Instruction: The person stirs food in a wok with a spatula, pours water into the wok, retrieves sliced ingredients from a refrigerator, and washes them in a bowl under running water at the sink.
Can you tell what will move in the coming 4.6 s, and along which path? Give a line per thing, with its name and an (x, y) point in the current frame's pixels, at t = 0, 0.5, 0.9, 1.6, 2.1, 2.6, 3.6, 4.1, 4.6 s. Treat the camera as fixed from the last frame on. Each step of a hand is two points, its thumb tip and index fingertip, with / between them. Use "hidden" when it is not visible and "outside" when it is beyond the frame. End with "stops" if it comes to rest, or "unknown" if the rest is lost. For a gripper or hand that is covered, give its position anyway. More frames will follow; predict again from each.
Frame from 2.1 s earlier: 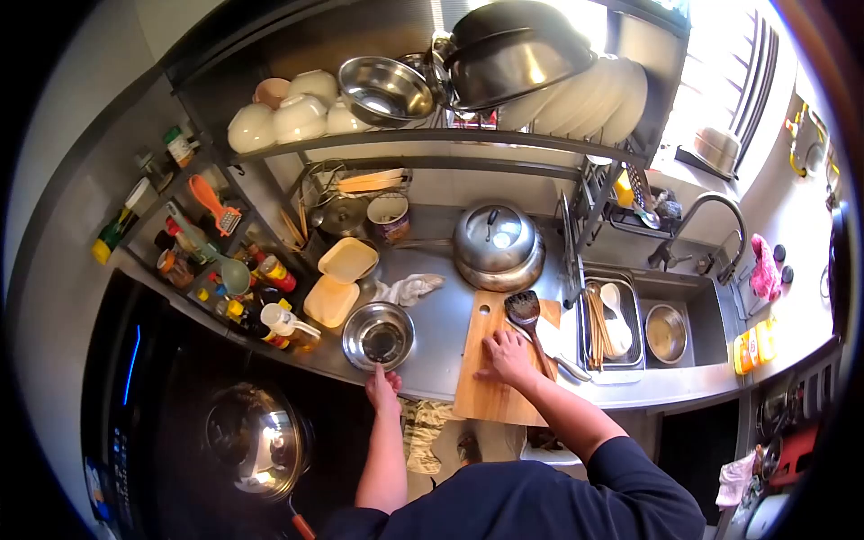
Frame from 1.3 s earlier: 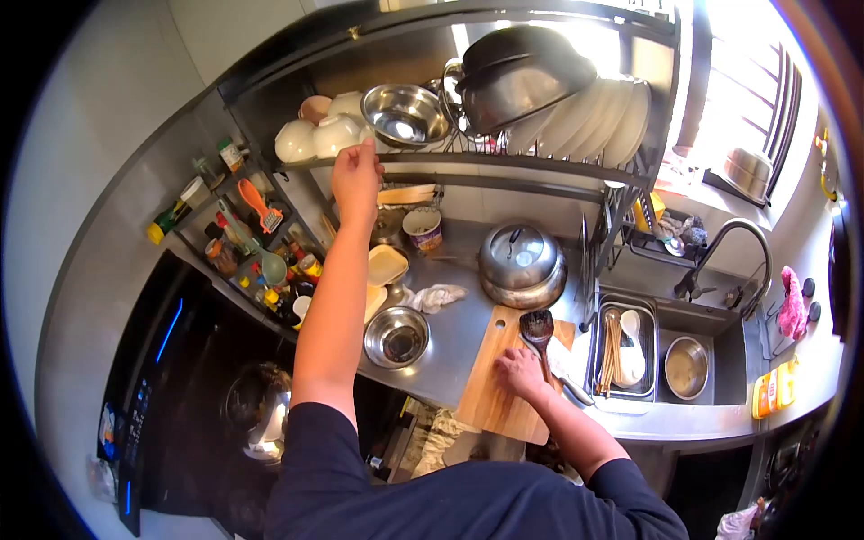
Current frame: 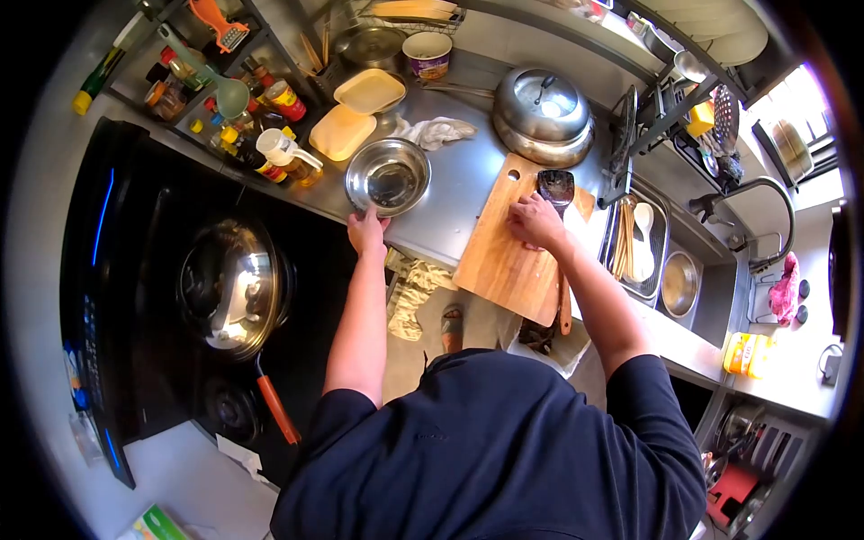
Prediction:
raw meat slices: (531, 243) (527, 239) (532, 248) (538, 270) (543, 251) (546, 265) (550, 294) (477, 184) (462, 188)
small white bowl: (641, 263) (641, 263) (641, 263) (641, 263) (641, 263) (642, 270) (610, 228) (462, 199) (461, 188)
left hand: (370, 202)/(366, 207) (472, 220)/(474, 214) (474, 214)/(473, 214) (536, 263)/(540, 251) (574, 242)/(573, 235) (649, 272)/(646, 242) (594, 247)/(594, 217) (453, 221)/(455, 211) (448, 206)/(451, 198)
right hand: (515, 224)/(516, 218) (529, 248)/(522, 229) (531, 247)/(526, 237) (544, 245)/(539, 249) (557, 242)/(555, 249) (581, 274)/(579, 266) (554, 269)/(551, 271) (467, 171)/(469, 172) (514, 211)/(518, 204)

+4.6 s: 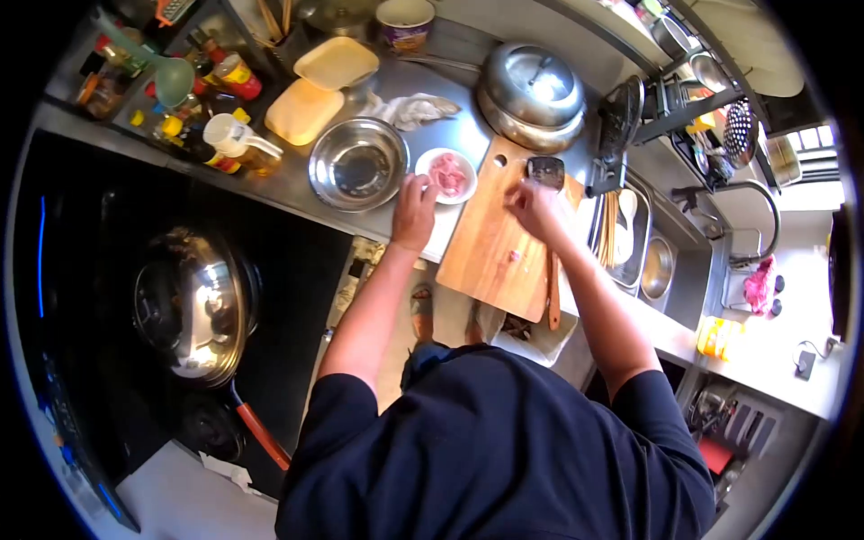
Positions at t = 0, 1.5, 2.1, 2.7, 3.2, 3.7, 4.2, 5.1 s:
left hand: (431, 197)/(435, 189) (428, 257)/(426, 254) (485, 292)/(484, 290) (494, 369)/(486, 364) (436, 460)/(423, 461) (403, 539)/(407, 534) outside outside
right hand: (508, 205)/(511, 197) (493, 153)/(490, 137) (621, 291)/(632, 278) (657, 285)/(660, 265) (565, 329)/(560, 309) (363, 493)/(369, 482) (335, 487)/(334, 483) (363, 533)/(367, 532)

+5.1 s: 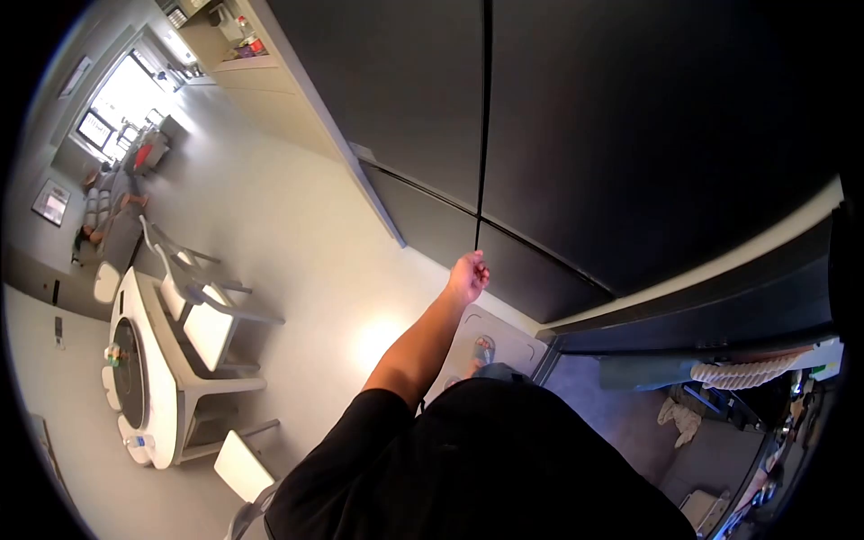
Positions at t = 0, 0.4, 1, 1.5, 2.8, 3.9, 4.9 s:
dark grey refrigerator door with bottle shelves: (635, 128) (635, 128) (643, 120) (630, 137) (669, 130) (775, 351) (793, 322)
left hand: (479, 255)/(480, 254) (488, 222)/(484, 223) (478, 225)/(481, 218) (471, 223)/(477, 221) (483, 244)/(478, 255) (557, 26)/(539, 21) outside/(555, 10)
right hand: (580, 440)/(583, 446) (556, 423)/(561, 429) (488, 460)/(487, 466) (479, 467)/(476, 473) (469, 458)/(465, 463) (593, 447)/(599, 437) (592, 438)/(599, 433)

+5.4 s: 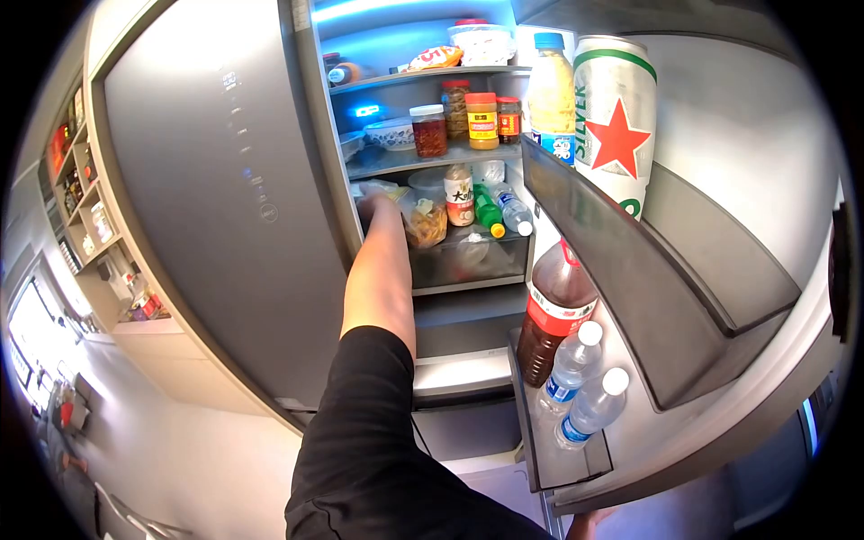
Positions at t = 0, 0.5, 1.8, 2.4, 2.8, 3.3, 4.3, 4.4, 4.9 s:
dark grey refrigerator door with bottle shelves: (668, 277) (665, 257) (635, 298) (634, 321) (550, 301) (487, 283) (594, 246) (594, 246) hidden
white plate of pale sliced ingredients: (371, 190) (380, 181) (428, 260) (362, 454) (318, 485) (325, 483) (693, 456) (708, 448) (767, 392)
clear plastic wrap: hidden hidden (428, 260) (362, 454) (318, 485) (325, 483) (693, 456) (708, 448) (767, 392)
left hand: (364, 191)/(366, 205) (371, 180)/(374, 187) (398, 275)/(405, 265) (334, 484)/(341, 466) (293, 509)/(299, 493) (295, 503)/(302, 490) (680, 451)/(678, 451) (697, 440)/(695, 442) (758, 381)/(757, 386)
right hand: (608, 478)/(611, 471) (606, 480)/(607, 474) (613, 479)/(609, 473) (582, 491)/(583, 481) (468, 484)/(472, 503) (396, 417)/(424, 412) outside outside (688, 537)/(687, 539)

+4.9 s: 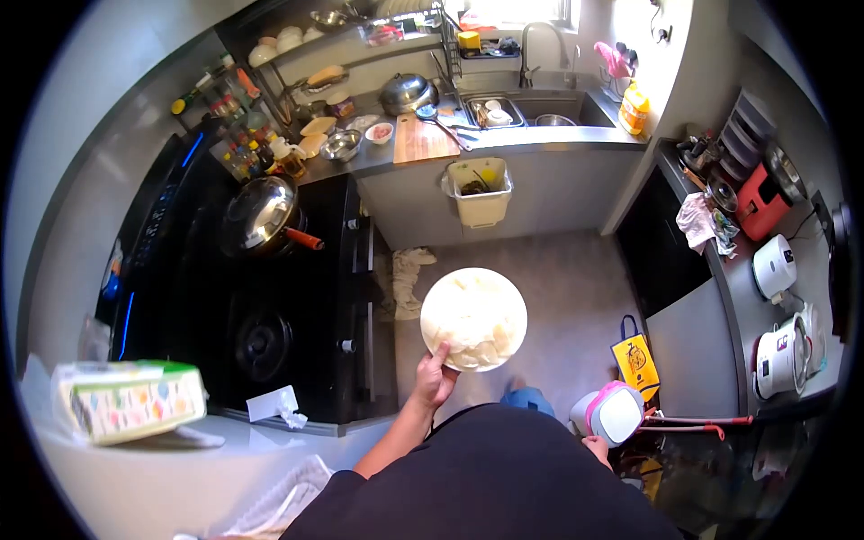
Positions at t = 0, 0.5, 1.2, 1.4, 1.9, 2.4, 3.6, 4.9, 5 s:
white plate of pale sliced ingredients: (474, 319) (471, 199) (513, 121) (510, 109) (507, 105) (509, 103) (473, 122) (472, 119) (467, 124)
clear plastic wrap: (474, 319) (471, 199) (513, 123) (510, 112) (516, 97) (490, 82) (462, 130) (460, 132) (457, 138)
left hand: (444, 343)/(450, 331) (447, 214)/(451, 212) (488, 120)/(497, 123) (489, 109)/(496, 113) (494, 107)/(496, 110) (496, 108)/(499, 111) (473, 126)/(462, 133) (469, 124)/(462, 131) (466, 131)/(458, 139)
right hand: (584, 441)/(586, 439) (587, 251)/(586, 259) (533, 118)/(522, 122) (530, 105)/(521, 110) (527, 86)/(524, 88) (496, 92)/(490, 91) (518, 100)/(514, 95) (505, 95)/(500, 90) (500, 98)/(495, 94)

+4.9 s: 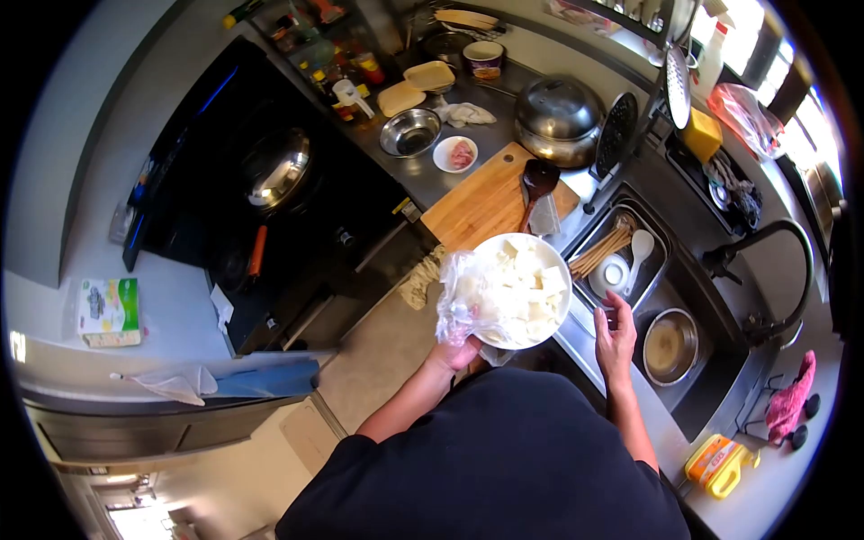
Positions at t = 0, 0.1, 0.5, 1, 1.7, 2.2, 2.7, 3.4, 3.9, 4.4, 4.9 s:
white plate of pale sliced ingredients: (513, 290) (495, 292) (424, 271) (410, 213) (408, 65) (428, 86) (475, 103) (477, 114) stops
clear plastic wrap: (462, 298) (446, 304) (374, 283) (363, 218) (365, 63) (400, 73) (455, 82) (461, 93) stops
left hand: (477, 306)/(482, 289) (458, 312)/(460, 296) (389, 291)/(391, 275) (373, 226)/(382, 217) (375, 69)/(383, 66) (401, 77)/(407, 79) (453, 85)/(463, 89) (445, 89)/(451, 94) (386, 106)/(387, 104) (387, 143)/(384, 149) (393, 149)/(391, 150)
right hand: (599, 312)/(610, 293) (589, 306)/(598, 287) (557, 292)/(567, 275) (512, 284)/(522, 275) (474, 125)/(485, 114) (486, 93)/(494, 93) (498, 113)/(497, 113) (498, 128)/(498, 131) (484, 114)/(486, 107) (460, 121)/(471, 92) (463, 117)/(473, 98)

